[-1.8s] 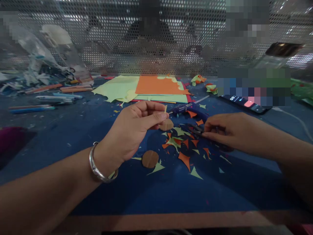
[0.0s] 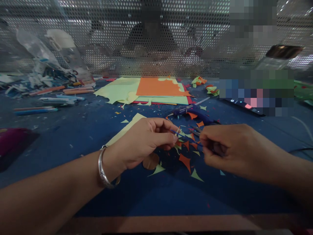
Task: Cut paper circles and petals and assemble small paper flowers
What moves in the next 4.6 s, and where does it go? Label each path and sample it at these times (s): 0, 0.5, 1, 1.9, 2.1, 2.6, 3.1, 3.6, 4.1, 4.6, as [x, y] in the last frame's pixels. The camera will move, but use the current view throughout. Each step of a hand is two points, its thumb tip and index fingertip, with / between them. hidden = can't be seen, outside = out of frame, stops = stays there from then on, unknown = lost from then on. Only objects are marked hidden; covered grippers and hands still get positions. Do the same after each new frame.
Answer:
small green and orange paper flower: [177, 134] [177, 145] [176, 151] [174, 153] [175, 155] [175, 152] [173, 153] [173, 152] [174, 148] hidden
thin blue pointed tool: [202, 145] [203, 147] [203, 150] [196, 152] [196, 152] [195, 151] [193, 152] [192, 152] [192, 154] [192, 150]
left hand: [181, 138]/[180, 134] [184, 128]/[178, 142] [188, 142]/[177, 146] [183, 150]/[180, 148] [185, 150]/[181, 145] [183, 149]/[180, 144] [180, 153]/[180, 147] [178, 151]/[180, 139] [176, 154]/[181, 140] [177, 149]/[179, 139]
right hand: [208, 150]/[210, 153] [208, 151]/[211, 155] [209, 152]/[212, 158] [198, 153]/[197, 159] [199, 154]/[199, 159] [198, 155]/[198, 159] [196, 156]/[197, 161] [196, 156]/[199, 162] [195, 158]/[198, 163] [195, 155]/[198, 159]

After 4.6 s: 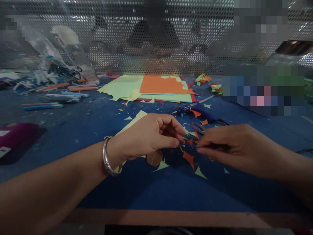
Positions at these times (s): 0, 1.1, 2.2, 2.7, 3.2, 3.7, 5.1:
small green and orange paper flower: hidden [177, 133] [177, 135] [171, 123] [173, 124] [175, 127] [167, 129]
thin blue pointed tool: [196, 147] [199, 140] [200, 140] [203, 137] [205, 122] [208, 130] [220, 157]
left hand: [181, 146]/[183, 136] [180, 140]/[179, 128] [178, 141]/[179, 136] [176, 127]/[173, 122] [178, 128]/[173, 123] [182, 130]/[177, 126] [168, 129]/[168, 130]
right hand: [199, 152]/[202, 157] [202, 145]/[207, 152] [201, 145]/[208, 152] [202, 141]/[208, 148] [206, 125]/[208, 130] [200, 132]/[205, 138] [198, 138]/[209, 146]

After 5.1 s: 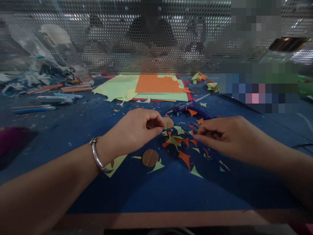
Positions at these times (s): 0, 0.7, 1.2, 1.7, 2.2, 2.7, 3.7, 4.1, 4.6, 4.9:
small green and orange paper flower: [162, 129] [178, 129] [182, 132] [182, 132] [181, 133] [181, 134] [183, 137] [179, 138] [178, 146] [177, 149]
left hand: [163, 129]/[163, 130] [176, 131]/[176, 128] [184, 129]/[178, 123] [188, 128]/[177, 119] [188, 135]/[179, 119] [190, 139]/[180, 122] [184, 141]/[182, 125] [179, 139]/[179, 128] [180, 137]/[180, 129] [180, 141]/[179, 134]
right hand: [193, 137]/[205, 144] [189, 133]/[187, 137] [189, 133]/[187, 138] [186, 134]/[186, 136] [183, 136]/[184, 140] [187, 136]/[185, 140] [189, 138]/[185, 142] [187, 139]/[186, 145] [188, 148]/[183, 153] [186, 151]/[181, 157]

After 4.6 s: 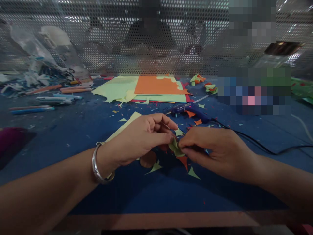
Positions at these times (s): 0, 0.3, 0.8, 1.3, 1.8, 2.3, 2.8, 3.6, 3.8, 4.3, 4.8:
small green and orange paper flower: [175, 147] [175, 150] [171, 137] [166, 127] [157, 122] [160, 125] [161, 126] [161, 128] [162, 128] [161, 128] [167, 125]
blue hot glue gun: [193, 110] [193, 110] [193, 110] [192, 109] [195, 103] [196, 103] [197, 102] [197, 103] [197, 103] [197, 103] [194, 105]
left hand: [178, 138]/[177, 131] [177, 143]/[177, 135] [171, 136]/[171, 133] [167, 123]/[165, 124] [159, 118]/[157, 119] [163, 121]/[160, 122] [163, 123]/[159, 123] [164, 123]/[159, 122] [164, 123]/[160, 123] [163, 124]/[159, 124] [166, 120]/[161, 121]
right hand: [185, 149]/[181, 154] [183, 153]/[179, 158] [200, 121]/[198, 121] [188, 117]/[194, 110] [195, 112]/[199, 104] [199, 114]/[200, 104] [202, 113]/[201, 103] [203, 112]/[200, 104] [203, 112]/[203, 105] [201, 114]/[204, 105] [196, 113]/[199, 106]

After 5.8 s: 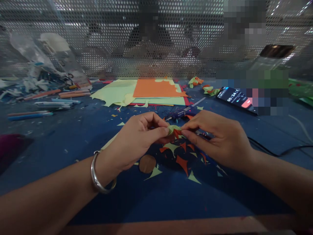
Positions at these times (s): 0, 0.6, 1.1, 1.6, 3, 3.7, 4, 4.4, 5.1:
small green and orange paper flower: [175, 131] [177, 131] [176, 130] [177, 129] [177, 127] [177, 128] [180, 129] [179, 131] [177, 131]
left hand: [174, 128]/[167, 130] [177, 129]/[167, 133] [177, 136]/[170, 131] [174, 133]/[171, 138] [172, 131]/[174, 135] [174, 127]/[170, 132] [176, 128]/[177, 128] [180, 135]/[175, 125] [183, 136]/[172, 123]
right hand: [185, 132]/[183, 135] [187, 130]/[185, 136] [189, 130]/[187, 135] [187, 133]/[185, 138] [188, 131]/[186, 136] [188, 131]/[186, 137] [187, 133]/[188, 141] [184, 135]/[183, 140] [182, 138]/[180, 139]

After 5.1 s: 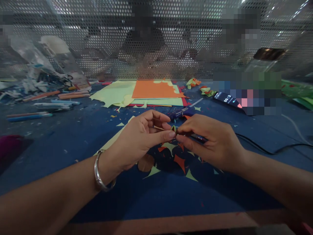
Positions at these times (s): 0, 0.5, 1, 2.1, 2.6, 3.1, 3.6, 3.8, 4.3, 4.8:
small green and orange paper flower: [175, 131] [174, 131] [175, 132] [175, 134] [176, 134] [174, 135] [172, 143] [172, 148] [171, 154] [173, 148]
left hand: [179, 135]/[170, 122] [179, 132]/[167, 117] [178, 137]/[167, 118] [174, 136]/[170, 122] [178, 138]/[171, 129] [174, 132]/[171, 133] [171, 138]/[172, 132] [172, 144]/[173, 137] [170, 150]/[176, 138] [171, 139]/[175, 128]
right hand: [179, 137]/[177, 138] [178, 137]/[177, 139] [180, 135]/[176, 137] [182, 135]/[177, 137] [183, 134]/[178, 137] [182, 137]/[178, 139] [179, 146]/[175, 150] [179, 149]/[175, 154] [178, 153]/[169, 150] [180, 148]/[177, 150]

